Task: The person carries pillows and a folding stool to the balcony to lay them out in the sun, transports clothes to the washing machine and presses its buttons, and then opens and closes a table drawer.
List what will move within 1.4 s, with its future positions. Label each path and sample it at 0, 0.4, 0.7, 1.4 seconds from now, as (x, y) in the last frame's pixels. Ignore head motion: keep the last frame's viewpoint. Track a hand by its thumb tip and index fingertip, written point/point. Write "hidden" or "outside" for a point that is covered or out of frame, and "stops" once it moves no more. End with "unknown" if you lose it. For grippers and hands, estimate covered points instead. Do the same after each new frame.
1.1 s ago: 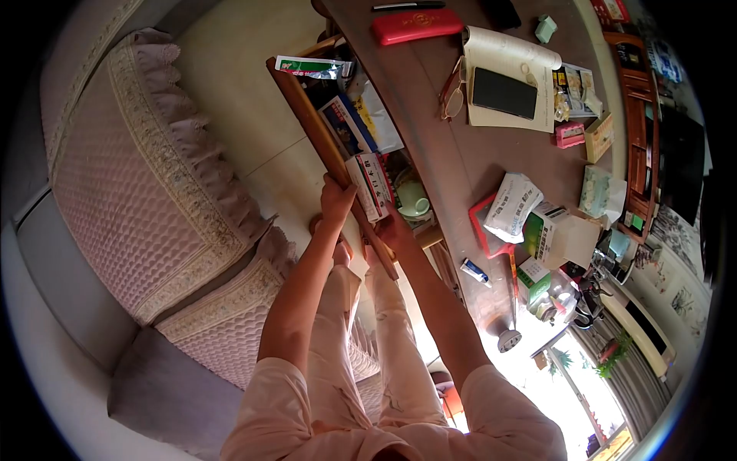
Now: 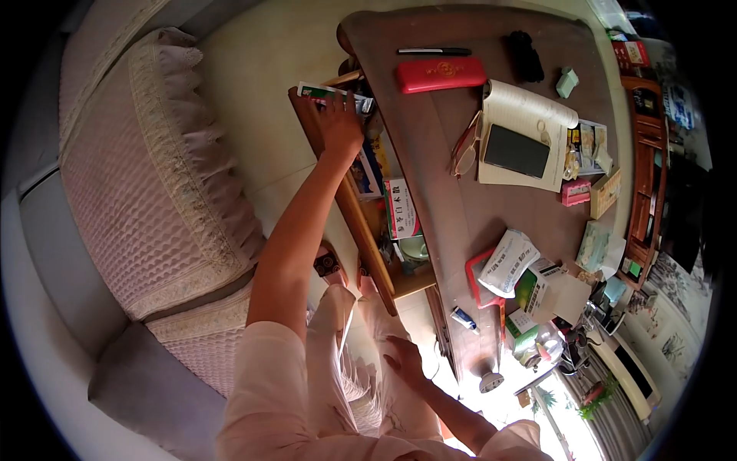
wooden table drawer: (359, 205) (359, 205) (357, 199) (385, 158)
left hand: (359, 119)/(348, 96) (373, 123)/(367, 112) (324, 177)/(316, 169) (374, 152)/(394, 150)
right hand: (388, 355)/(391, 339) (391, 348)/(394, 333) (387, 345)/(389, 330) (373, 344)/(375, 330)

